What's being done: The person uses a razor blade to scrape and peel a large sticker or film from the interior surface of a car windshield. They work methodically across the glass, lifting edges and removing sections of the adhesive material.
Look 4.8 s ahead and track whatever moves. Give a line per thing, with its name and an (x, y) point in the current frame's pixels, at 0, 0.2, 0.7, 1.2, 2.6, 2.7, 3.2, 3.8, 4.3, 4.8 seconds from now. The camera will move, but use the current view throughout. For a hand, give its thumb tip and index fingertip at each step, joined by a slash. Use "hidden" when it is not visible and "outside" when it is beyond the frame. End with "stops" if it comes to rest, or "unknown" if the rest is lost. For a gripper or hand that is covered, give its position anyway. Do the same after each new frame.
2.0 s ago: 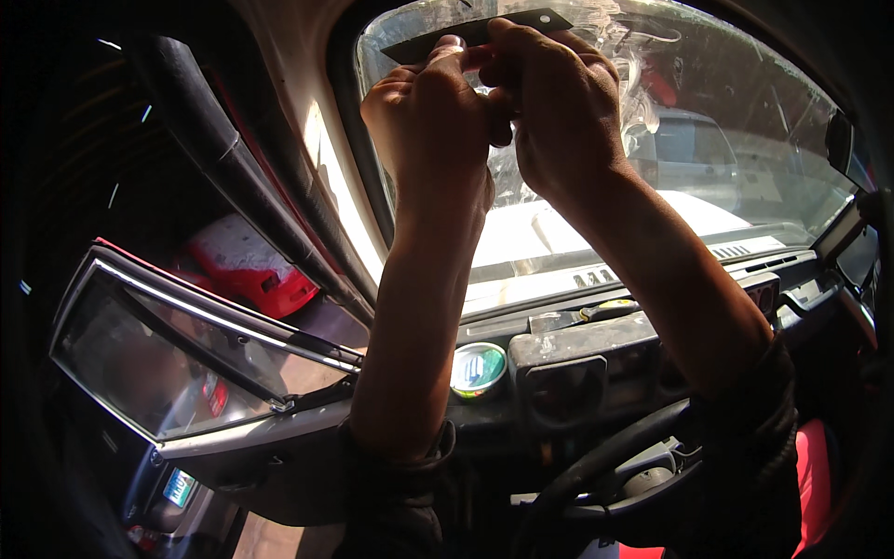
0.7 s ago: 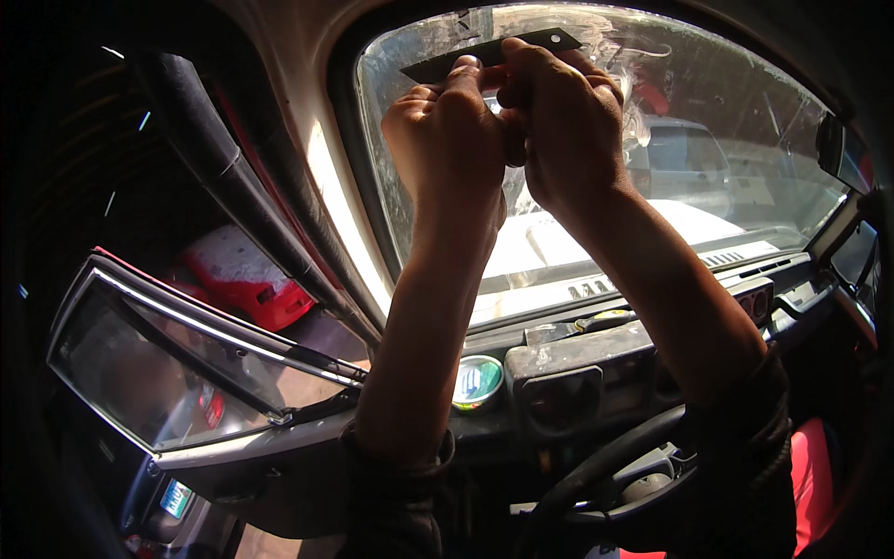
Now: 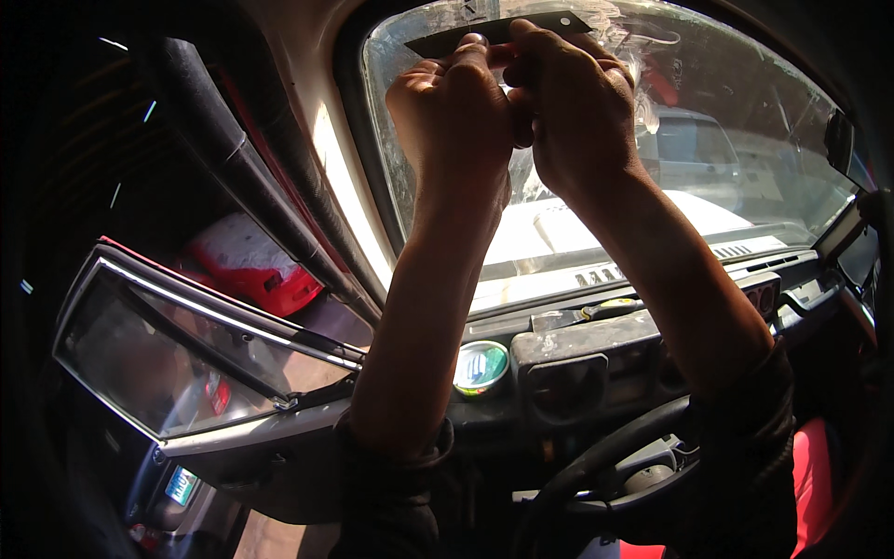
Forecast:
long dark razor blade: (497, 31) (508, 34) (521, 41) (495, 46) (521, 44) (522, 45) (521, 35) (521, 33) (496, 27) (523, 20)
left hand: (475, 43)/(506, 72) (487, 37)/(519, 67) (503, 37)/(518, 73) (474, 49)/(508, 66) (453, 52)/(477, 65) (452, 52)/(476, 67) (450, 49)/(474, 61) (452, 47)/(472, 74) (451, 41)/(457, 50) (455, 42)/(464, 54)
right hand: (528, 38)/(516, 50) (540, 34)/(528, 46) (548, 40)/(533, 51) (508, 34)/(494, 65) (507, 43)/(489, 61) (500, 45)/(485, 59) (501, 40)/(491, 59) (504, 41)/(492, 55) (506, 35)/(493, 52) (499, 27)/(482, 42)

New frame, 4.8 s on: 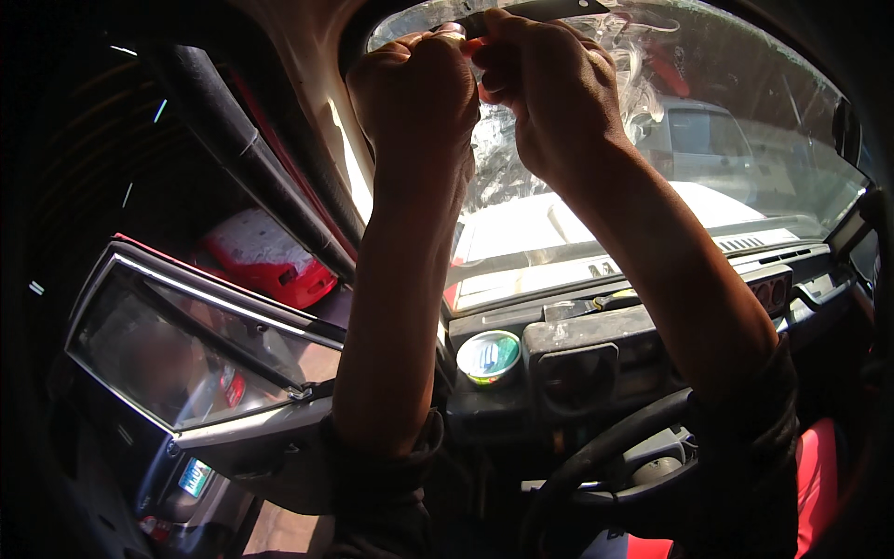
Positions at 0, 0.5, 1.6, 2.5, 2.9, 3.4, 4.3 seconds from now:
long dark razor blade: (522, 13) (525, 11) (537, 17) (537, 8) (512, 46) (500, 21) (507, 26)
left hand: (457, 36)/(467, 47) (457, 40)/(476, 57) (473, 40)/(488, 57) (470, 35)/(483, 49) (447, 56)/(469, 73) (436, 47)/(446, 51) (438, 39)/(450, 69)
right hand: (499, 20)/(483, 36) (502, 21)/(492, 38) (522, 17)/(512, 34) (522, 12)/(510, 32) (484, 49)/(476, 75) (475, 19)/(467, 36) (484, 25)/(469, 37)

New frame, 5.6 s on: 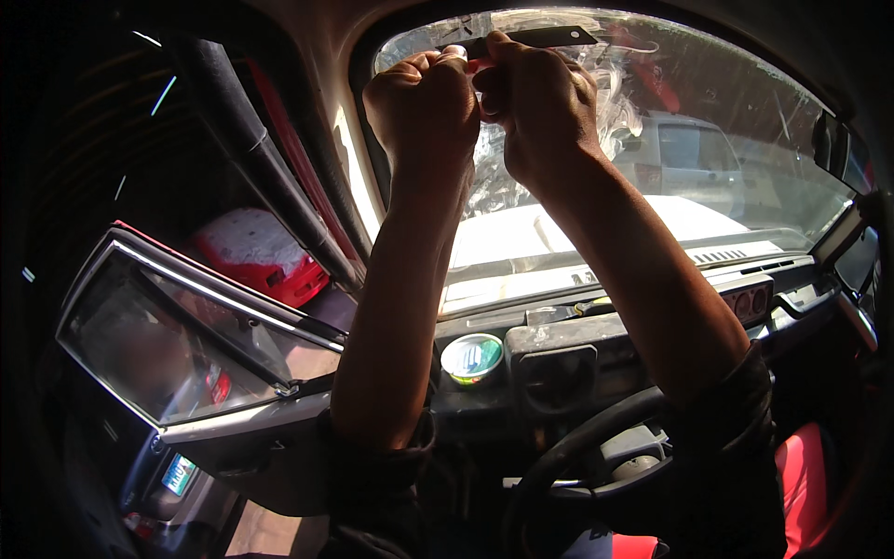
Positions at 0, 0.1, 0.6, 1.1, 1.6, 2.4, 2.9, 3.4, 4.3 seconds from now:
long dark razor blade: (518, 39) (513, 22) (508, 38) (507, 43) (509, 43) (523, 33) (507, 52) (499, 36) (511, 23)
left hand: (454, 48)/(458, 74) (457, 46)/(460, 72) (448, 53)/(458, 78) (445, 54)/(452, 73) (444, 50)/(453, 67) (452, 42)/(457, 45) (440, 53)/(445, 58) (442, 49)/(448, 59) (439, 38)/(442, 53)
right hand: (492, 30)/(486, 45) (494, 23)/(484, 36) (486, 30)/(476, 44) (485, 30)/(476, 44) (487, 29)/(479, 47) (500, 24)/(483, 36) (481, 43)/(464, 62) (469, 38)/(457, 52) (492, 26)/(482, 37)

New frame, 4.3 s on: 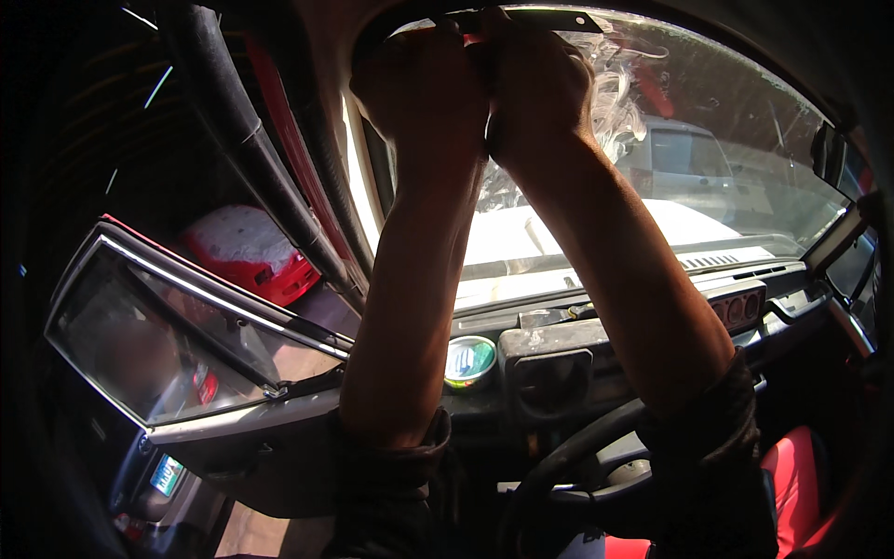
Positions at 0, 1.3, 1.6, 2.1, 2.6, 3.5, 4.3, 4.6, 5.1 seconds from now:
long dark razor blade: (522, 20) (560, 28) (564, 26) (567, 21) (568, 33) (570, 22) (550, 16) stops
left hand: (447, 31)/(449, 47) (491, 38)/(501, 53) (497, 33)/(509, 54) (497, 25)/(509, 47) (497, 28)/(507, 51) (501, 24)/(510, 42) (494, 40)/(481, 58) (494, 24)/(499, 57) (490, 17)/(495, 36)
right hand: (503, 21)/(491, 32) (545, 24)/(511, 31) (552, 22)/(517, 24) (551, 21)/(533, 32) (554, 21)/(539, 30) (556, 18)/(526, 17) (521, 24)/(517, 34) (537, 17)/(527, 25) (526, 30)/(511, 26)

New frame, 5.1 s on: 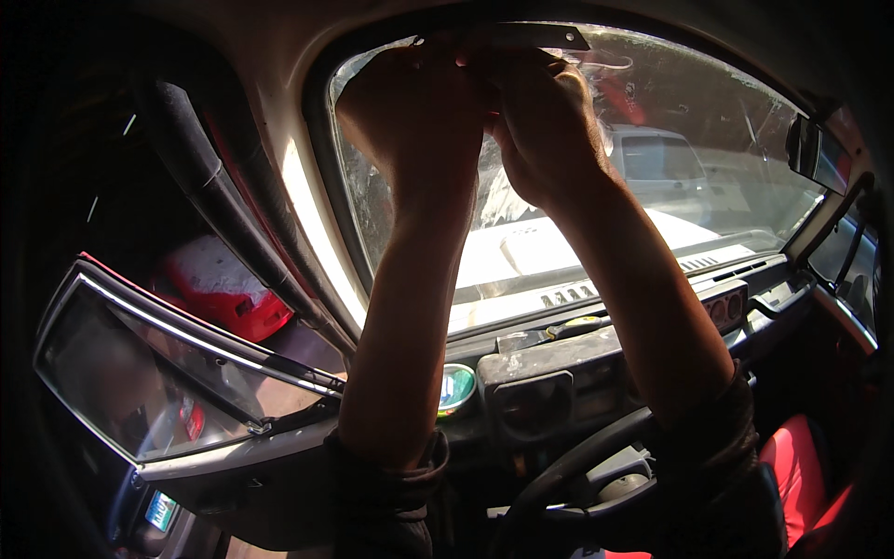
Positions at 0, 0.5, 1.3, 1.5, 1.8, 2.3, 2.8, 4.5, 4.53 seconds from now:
long dark razor blade: (508, 35) (512, 41) (512, 32) (512, 31) (505, 29) (488, 73) (443, 278) hidden hidden
left hand: (445, 41)/(451, 60) (439, 60)/(447, 65) (428, 49)/(442, 61) (433, 51)/(442, 59) (430, 55)/(437, 65) (422, 93)/(434, 105) (446, 333)/(447, 336) (480, 483)/(466, 460) (484, 480)/(475, 460)
right hand: (481, 52)/(466, 48) (487, 44)/(466, 58) (483, 43)/(469, 40) (482, 41)/(467, 45) (485, 40)/(471, 46) (461, 89)/(450, 100) (443, 313)/(449, 326) (506, 473)/(488, 459) (508, 474)/(488, 459)

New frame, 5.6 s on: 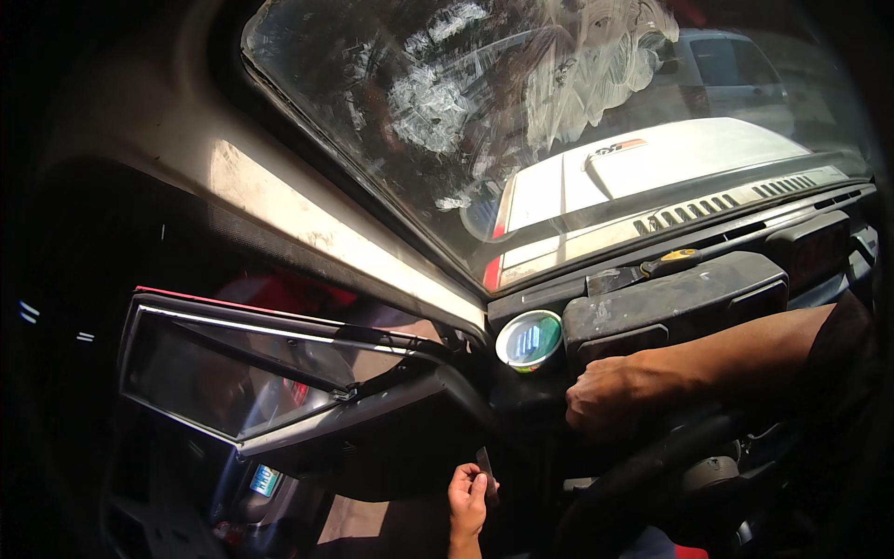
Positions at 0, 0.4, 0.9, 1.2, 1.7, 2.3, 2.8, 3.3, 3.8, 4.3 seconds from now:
long dark razor blade: (486, 472) (447, 337) (365, 149) (381, 155) (389, 147) (412, 123) (469, 98) (404, 149) (421, 136) (404, 163)
left hand: (485, 474)/(483, 469) (442, 354)/(429, 349) (365, 165)/(347, 157) (376, 158)/(366, 158) (385, 150)/(373, 152) (407, 139)/(399, 139) (469, 114)/(460, 112) (406, 155)/(395, 160) (420, 153)/(415, 154) (402, 167)/(394, 172)
right hand: (601, 430)/(597, 420) (615, 441)/(589, 434) (605, 445)/(583, 434) (598, 446)/(578, 439) (588, 438)/(572, 439) (588, 441)/(586, 440) (593, 443)/(585, 439) (592, 445)/(577, 439) unknown

